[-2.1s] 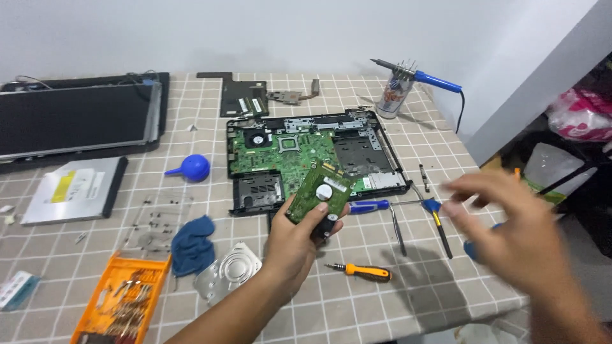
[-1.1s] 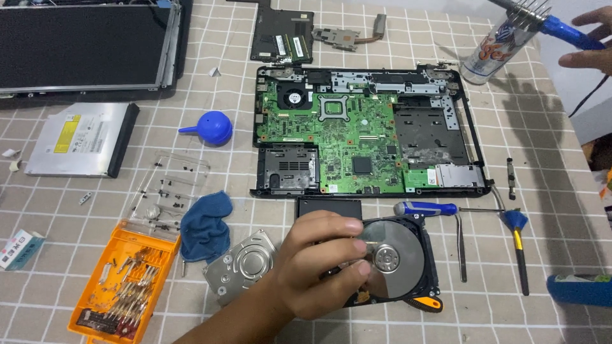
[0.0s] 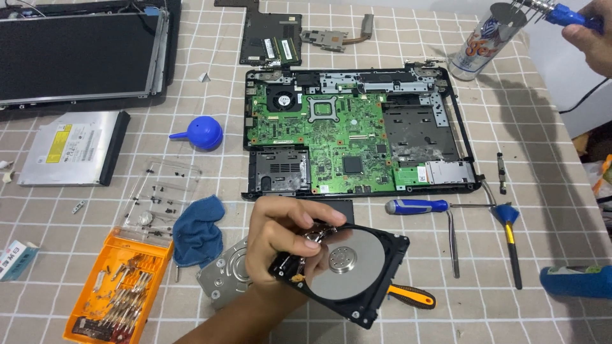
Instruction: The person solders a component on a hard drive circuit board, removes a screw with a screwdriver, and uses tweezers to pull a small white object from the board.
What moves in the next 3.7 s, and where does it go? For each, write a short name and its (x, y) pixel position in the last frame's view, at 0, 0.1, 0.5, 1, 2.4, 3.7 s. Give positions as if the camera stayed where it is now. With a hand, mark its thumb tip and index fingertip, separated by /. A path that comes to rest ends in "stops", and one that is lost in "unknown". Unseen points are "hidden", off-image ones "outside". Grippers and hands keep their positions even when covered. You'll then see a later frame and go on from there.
hard drive with green circuit board: (340, 268) (340, 266) (330, 250) (327, 246) (333, 244) (307, 182)
blue-handled soldering iron: (555, 12) (553, 13) (556, 16) (568, 17) outside outside
left hand: (329, 242)/(311, 256) (329, 238)/(311, 253) (317, 236)/(305, 244) (318, 238)/(302, 245) (328, 239)/(313, 242) (297, 193)/(302, 169)
right hand: (564, 29)/(579, 18) (563, 30)/(579, 19) (567, 35)/(585, 18) (576, 34)/(599, 15) outside outside

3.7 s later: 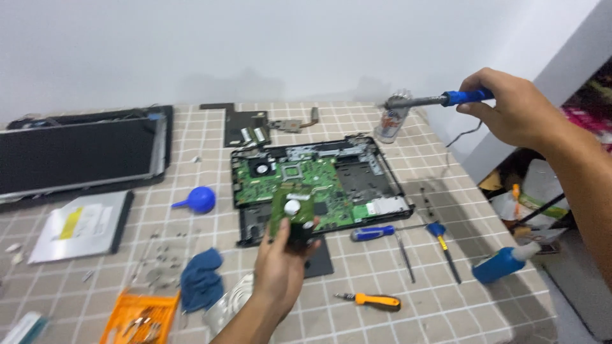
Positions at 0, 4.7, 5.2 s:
hard drive with green circuit board: (293, 214) (265, 218) (269, 217)
left hand: (287, 222)/(287, 206) (232, 227)/(279, 199) (237, 225)/(277, 198)

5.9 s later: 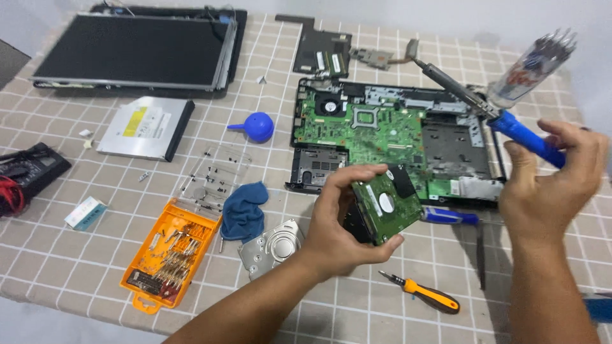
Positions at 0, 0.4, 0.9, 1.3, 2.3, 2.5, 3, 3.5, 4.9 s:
hard drive with green circuit board: (384, 204) (352, 283) (331, 292) (331, 301) (331, 301) (331, 301) (327, 284) stops
blue-handled soldering iron: (493, 115) (472, 130) (439, 163) (444, 192) (469, 189) (459, 199) (420, 241) (428, 246) (429, 247)
left hand: (399, 238)/(371, 177) (360, 318)/(348, 255) (334, 326)/(307, 268) (440, 218)/(437, 189) (433, 224)/(429, 173) (320, 325)/(303, 258) (319, 324)/(303, 293) (314, 312)/(304, 294) (316, 314)/(305, 296)
right hand: (514, 136)/(540, 125) (510, 144)/(520, 127) (488, 173)/(492, 148) (465, 174)/(472, 163) (555, 162)/(513, 162) (504, 179)/(506, 172) (446, 210)/(453, 220) (451, 208)/(446, 227) (452, 209)/(450, 224)

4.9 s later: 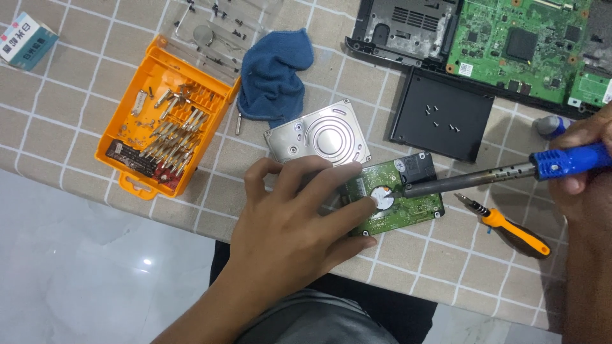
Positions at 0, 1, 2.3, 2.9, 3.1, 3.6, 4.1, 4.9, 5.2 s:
left hand: (373, 234)/(364, 211) (372, 234)/(365, 210) (372, 235)/(361, 191) (371, 237)/(360, 191) (371, 236)/(359, 192) stops
right hand: (605, 122)/(578, 143) (602, 125)/(573, 146) (604, 123)/(570, 140) (610, 123)/(579, 141) (609, 127)/(579, 148) (611, 129)/(581, 149) stops

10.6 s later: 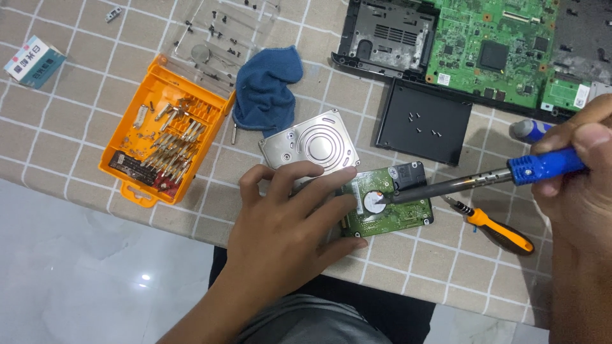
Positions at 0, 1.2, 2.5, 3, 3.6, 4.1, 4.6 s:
hard drive with green circuit board: (384, 200) (384, 200) (384, 200) (384, 199) (384, 201) (389, 210) (392, 212)
blue-handled soldering iron: (506, 174) (508, 173) (506, 172) (507, 172) (521, 166) (588, 135) outside
left hand: (363, 237)/(347, 207) (362, 237)/(349, 208) (361, 238)/(349, 210) (361, 237)/(350, 210) (362, 239)/(353, 211) (352, 241)/(373, 205) (357, 254)/(376, 207)
right hand: (584, 124)/(558, 146) (588, 125)/(558, 148) (583, 122)/(556, 150) (583, 122)/(557, 146) (601, 117)/(581, 149) outside outside

